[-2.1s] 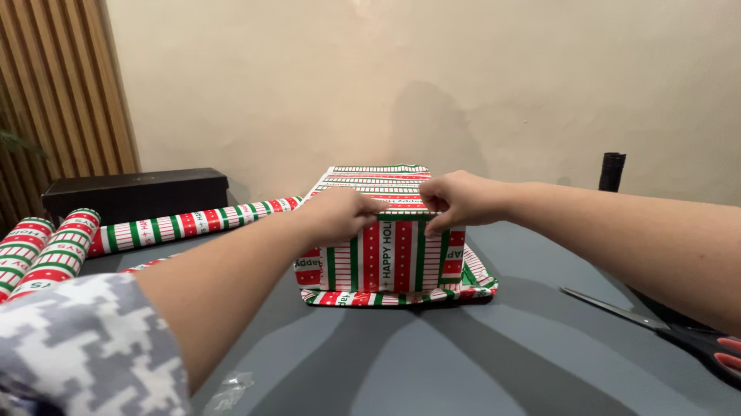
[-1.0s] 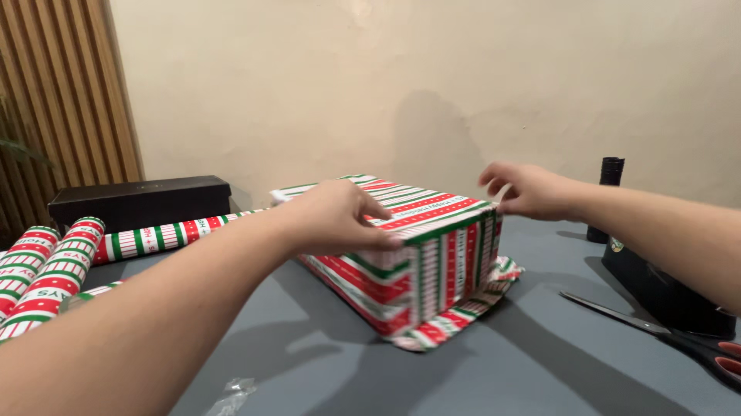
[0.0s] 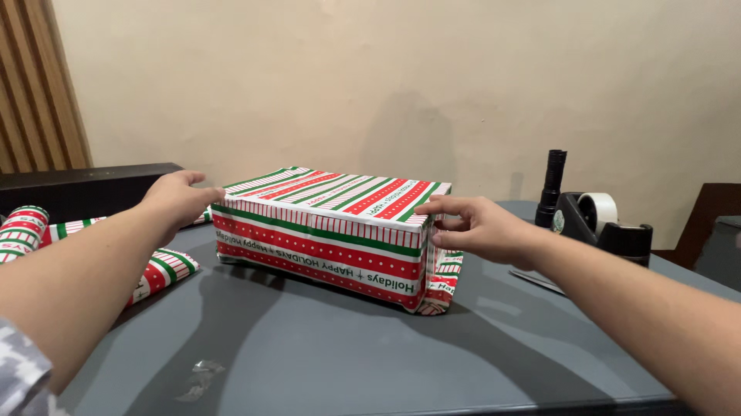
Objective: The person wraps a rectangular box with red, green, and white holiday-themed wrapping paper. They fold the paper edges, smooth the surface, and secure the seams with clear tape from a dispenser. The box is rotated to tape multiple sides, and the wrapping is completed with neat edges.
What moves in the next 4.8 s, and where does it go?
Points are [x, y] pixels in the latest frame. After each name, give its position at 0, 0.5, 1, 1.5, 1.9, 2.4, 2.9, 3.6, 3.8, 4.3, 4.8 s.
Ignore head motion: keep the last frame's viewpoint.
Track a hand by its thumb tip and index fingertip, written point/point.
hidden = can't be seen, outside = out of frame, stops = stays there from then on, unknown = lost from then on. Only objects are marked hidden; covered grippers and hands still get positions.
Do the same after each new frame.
box in holiday wrapping paper: [333, 233] [338, 236] [371, 235] [372, 238] [372, 239] [383, 249] [378, 240] [382, 248] stops
left hand: [222, 194]/[200, 179] [237, 218]/[227, 214] [230, 211]/[235, 220] [303, 231]/[292, 197] [306, 240]/[311, 229] [336, 223]/[348, 194] [305, 237]/[312, 213] [355, 238]/[349, 216] [358, 238]/[361, 224] [324, 241]/[325, 222] [338, 219]/[342, 225]
right hand: [428, 236]/[412, 212] [422, 243]/[431, 225] [481, 231]/[484, 192] [420, 270]/[415, 207] [428, 246]/[423, 211] [384, 255]/[387, 242] [451, 249]/[441, 213] [410, 238]/[408, 210] [394, 234]/[391, 225] stops

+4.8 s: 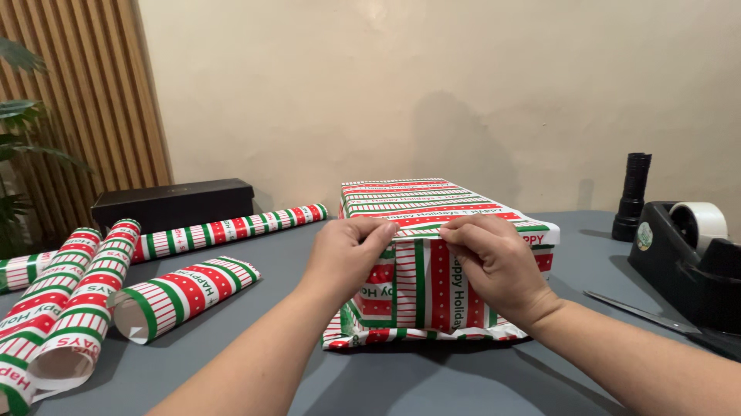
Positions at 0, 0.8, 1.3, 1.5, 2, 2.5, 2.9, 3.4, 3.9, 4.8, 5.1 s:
box in holiday wrapping paper: [431, 257] [416, 250] [422, 252] [424, 252] [420, 254] [423, 257] [421, 258] [415, 258] [429, 257] stops
left hand: [390, 226]/[392, 232] [366, 235]/[370, 234] [468, 238]/[460, 220] [464, 235]/[458, 223] [463, 225]/[449, 224] [448, 234]/[451, 231] [406, 237]/[412, 229] [391, 230]/[392, 228] [431, 227]/[423, 213] [433, 233]/[428, 233] [435, 235]/[425, 238]
right hand: [449, 246]/[443, 235] [507, 241]/[502, 234] [506, 223]/[504, 225] [501, 231]/[497, 227] [491, 228]/[489, 223] [521, 245]/[499, 234] [528, 246]/[512, 238] [458, 229]/[454, 216] [481, 224]/[472, 208] [529, 233]/[515, 224] [532, 254]/[535, 257]

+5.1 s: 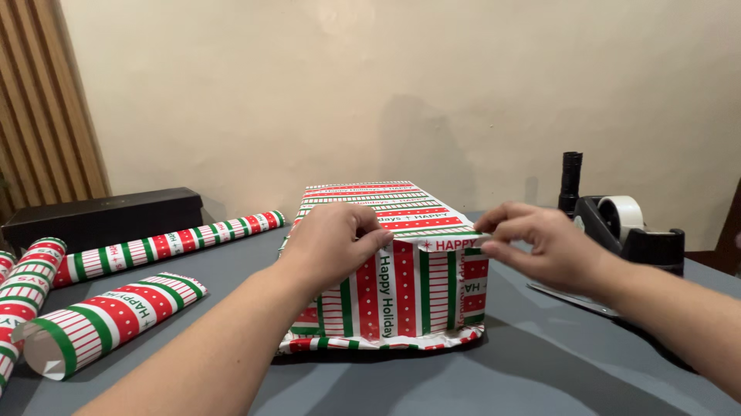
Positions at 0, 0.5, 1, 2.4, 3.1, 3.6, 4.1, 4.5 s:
piece of clear tape: hidden hidden hidden hidden hidden [652, 231] [652, 235] [683, 246]
left hand: [386, 238]/[377, 241] [376, 247]/[374, 243] [325, 252]/[327, 239] [433, 239]/[426, 232] stops
right hand: [482, 250]/[486, 253] [477, 244]/[472, 239] [486, 242]/[477, 230] [676, 216]/[676, 244] [656, 199]/[656, 216] [675, 230]/[677, 247] [663, 241]/[677, 262] [687, 239]/[699, 254]

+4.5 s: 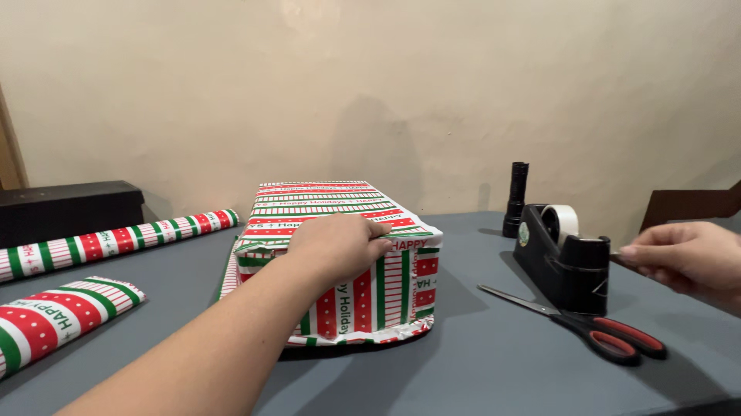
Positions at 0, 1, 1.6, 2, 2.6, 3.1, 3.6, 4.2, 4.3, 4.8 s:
piece of clear tape: [615, 254] [498, 234] [456, 236] [434, 231] [428, 253] [399, 250] [409, 247] [373, 246] stops
left hand: [389, 246]/[388, 237] [388, 245]/[387, 234] [379, 247]/[384, 235] [376, 247]/[384, 229] [423, 253]/[424, 277] [375, 247]/[370, 268] [366, 248]/[361, 233] [339, 250]/[355, 232] [342, 247]/[356, 230] [363, 245]/[356, 239]
right hand: [617, 248]/[627, 261] [502, 247]/[490, 214] [459, 246]/[444, 214] [440, 231]/[422, 191] [429, 256]/[422, 222] [425, 248]/[423, 265] [421, 246]/[416, 262] [381, 242]/[382, 259] [382, 244]/[387, 259] [380, 245]/[392, 258]

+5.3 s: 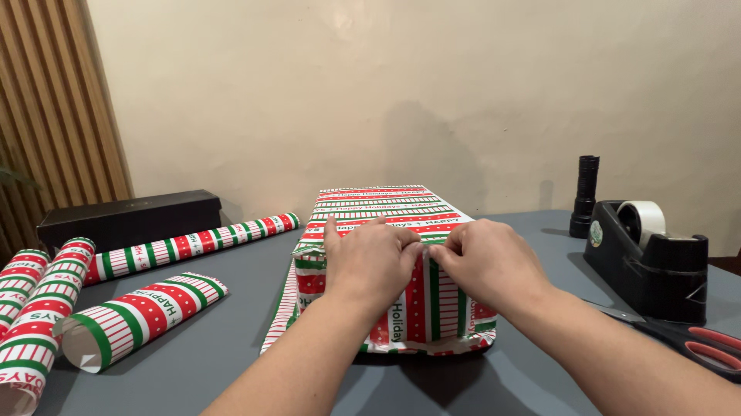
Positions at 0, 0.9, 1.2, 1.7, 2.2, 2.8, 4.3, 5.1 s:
piece of clear tape: [426, 252] [423, 248] [424, 254] [433, 267] [418, 262] [413, 262] hidden hidden
left hand: [418, 246]/[414, 249] [409, 244]/[408, 256] [407, 265]/[403, 255] [410, 284]/[406, 281] [391, 279]/[398, 278] [397, 260]/[417, 270] [401, 255]/[390, 242] [350, 240]/[348, 207]
right hand: [435, 250]/[454, 266] [431, 247]/[457, 239] [434, 249]/[461, 243] [449, 275]/[431, 241] [433, 274]/[424, 263] [427, 262]/[428, 257] [417, 261]/[426, 241] [425, 271]/[432, 240]

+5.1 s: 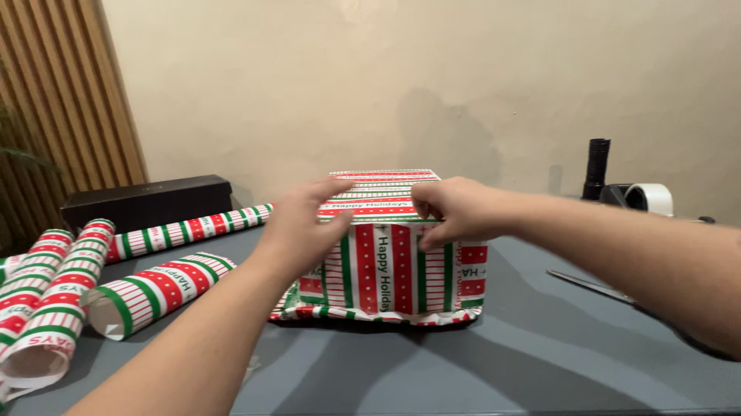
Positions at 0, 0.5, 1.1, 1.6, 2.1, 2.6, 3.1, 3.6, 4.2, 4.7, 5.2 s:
box in holiday wrapping paper: [387, 243] [409, 248] [422, 242] [413, 241] [409, 242] [410, 243] [410, 243] [415, 243] [410, 252] stops
piece of clear tape: hidden hidden hidden hidden hidden [662, 188] [668, 221] [670, 227] [575, 217] [431, 241] [388, 218]
left hand: [352, 215]/[351, 184] [351, 254]/[348, 229] [375, 246]/[370, 222] [376, 246]/[371, 222] [377, 246]/[372, 221] [379, 248]/[374, 222] [378, 247]/[373, 223] [376, 248]/[371, 224] [375, 238]/[362, 208] [419, 235]/[422, 221] [379, 207]/[352, 184]
right hand: [426, 246]/[433, 217] [483, 200]/[474, 181] [737, 47]/[735, 53] [711, 136]/[720, 163] [681, 196]/[683, 222] [674, 183]/[676, 199] [682, 218]/[682, 236] [686, 229]/[690, 244] [593, 222]/[584, 227] [437, 261]/[417, 199] [399, 217]/[393, 227]

